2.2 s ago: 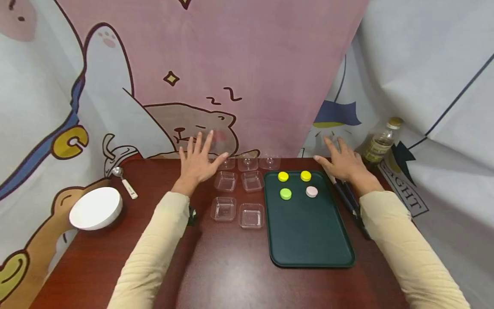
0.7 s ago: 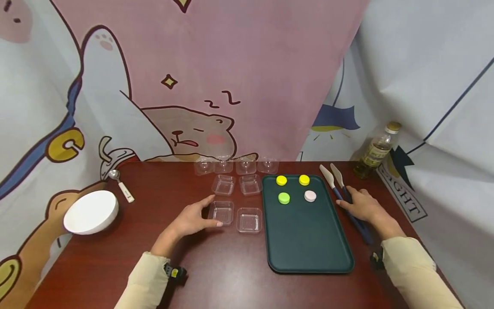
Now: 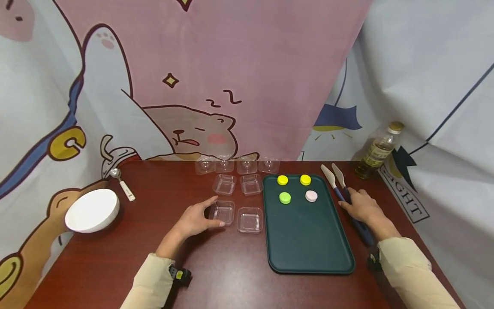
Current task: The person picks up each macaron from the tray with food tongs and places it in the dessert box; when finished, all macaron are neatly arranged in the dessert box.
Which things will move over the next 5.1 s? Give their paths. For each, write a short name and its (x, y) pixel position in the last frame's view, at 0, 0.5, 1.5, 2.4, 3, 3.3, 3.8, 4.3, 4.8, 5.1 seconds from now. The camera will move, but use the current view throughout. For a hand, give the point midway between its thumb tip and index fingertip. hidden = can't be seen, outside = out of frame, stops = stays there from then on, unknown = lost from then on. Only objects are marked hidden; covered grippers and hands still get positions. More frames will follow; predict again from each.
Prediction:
blue and white food tongs: (343, 197) (346, 191) (355, 188) (325, 190) (311, 194) (309, 194) stops
right hand: (351, 195) (355, 193) (364, 194) (336, 196) (323, 199) (322, 200) stops

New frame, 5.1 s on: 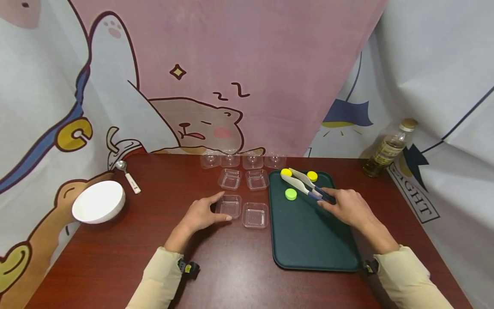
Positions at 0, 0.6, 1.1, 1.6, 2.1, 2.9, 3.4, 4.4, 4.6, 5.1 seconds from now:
blue and white food tongs: (313, 191) (304, 189) (293, 192) (277, 199) (265, 209) (259, 211) (259, 212) (271, 208) (281, 201) (317, 189)
yellow macaron: (286, 173) (276, 173) (264, 176) (248, 186) (233, 197) (229, 203) (229, 204) (228, 205) (228, 205) hidden
left hand: (232, 204) (232, 204) (233, 204) (232, 204) (232, 204) (232, 203) (232, 203) (231, 200) (233, 200) (256, 211)
right hand: (326, 197) (318, 197) (307, 199) (292, 206) (279, 214) (273, 217) (273, 218) (286, 214) (296, 209) (331, 199)

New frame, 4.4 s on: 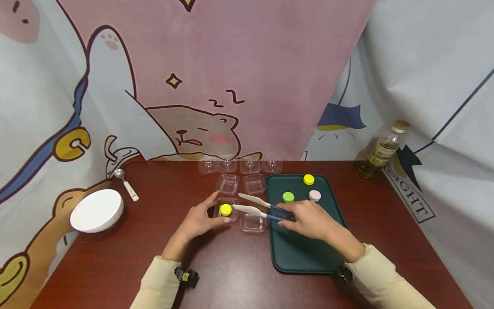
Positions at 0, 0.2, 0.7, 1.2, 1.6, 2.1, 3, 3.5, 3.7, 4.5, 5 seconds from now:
blue and white food tongs: (269, 211) (278, 205) (313, 192) (335, 193) (337, 194) (337, 195) (334, 195) (333, 191) (330, 191) (310, 197) (294, 210)
yellow macaron: (309, 179) (309, 179) (309, 179) (309, 179) (309, 179) (309, 179) (309, 179) (307, 174) (304, 173) (281, 180) (262, 197)
clear square plastic dessert box: (253, 220) (253, 220) (253, 220) (253, 220) (255, 217) (256, 212) stops
left hand: (228, 205) (231, 204) (253, 214) (256, 218) (257, 215) (258, 211) stops
right hand: (283, 217) (293, 212) (327, 201) (349, 201) (352, 201) (350, 201) (349, 202) (348, 200) (345, 199) (327, 205) (308, 216)

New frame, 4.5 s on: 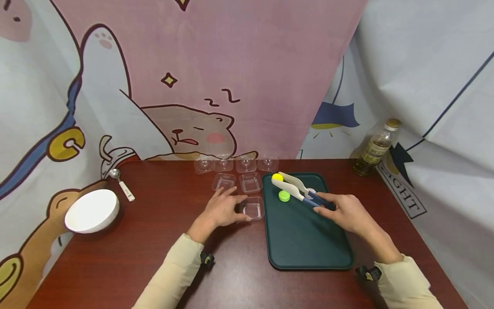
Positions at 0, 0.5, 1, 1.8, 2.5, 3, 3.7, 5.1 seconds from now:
blue and white food tongs: (306, 195) (289, 208) (283, 215) (284, 216) (288, 213) (301, 205) (310, 204) (310, 208)
yellow macaron: (277, 179) (258, 195) (252, 205) (253, 205) (253, 211) stops
left hand: (254, 208) (254, 208) (254, 208) (254, 208) (254, 208) (243, 191) (220, 180) (227, 180)
right hand: (321, 203) (304, 213) (298, 220) (298, 221) (303, 218) (316, 210) (323, 210) (325, 214)

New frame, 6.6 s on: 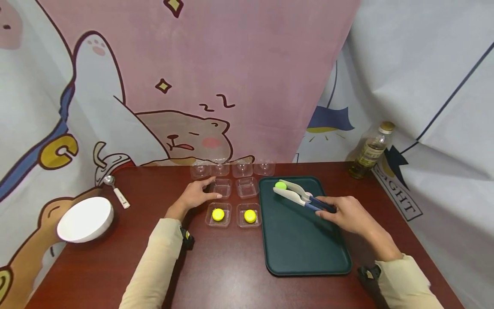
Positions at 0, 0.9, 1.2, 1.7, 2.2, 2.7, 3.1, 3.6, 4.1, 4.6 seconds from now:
blue and white food tongs: (307, 200) (292, 189) (283, 188) (271, 184) (258, 188) (249, 190) (245, 191) (245, 190) (254, 186) (280, 176)
green macaron: (280, 186) (266, 175) (257, 175) (246, 173) (233, 179) (224, 184) (220, 186) stops
right hand: (322, 207) (306, 193) (297, 191) (283, 188) (270, 191) (260, 194) (256, 194) (256, 195) (266, 190) (294, 182)

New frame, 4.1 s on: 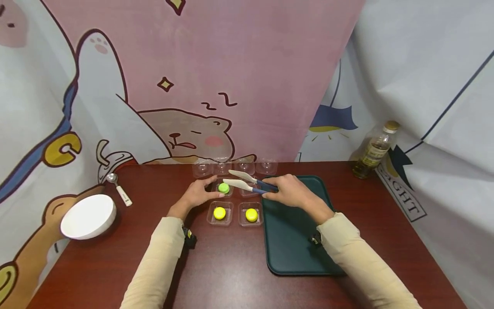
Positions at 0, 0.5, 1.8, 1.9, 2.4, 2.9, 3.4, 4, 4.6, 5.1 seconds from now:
blue and white food tongs: (255, 185) (282, 175) (329, 196) (330, 198) (338, 210) (338, 211) (336, 213) (335, 207) (315, 189) (294, 183)
pale pink macaron: (309, 197) (309, 197) (309, 197) (309, 197) (309, 197) (309, 197) (308, 196) (308, 189) (287, 172) (267, 169)
left hand: (225, 185) (224, 185) (250, 184) (250, 184) stops
right hand: (268, 190) (296, 181) (343, 204) (346, 207) (352, 217) (352, 219) (350, 220) (350, 213) (329, 195) (308, 188)

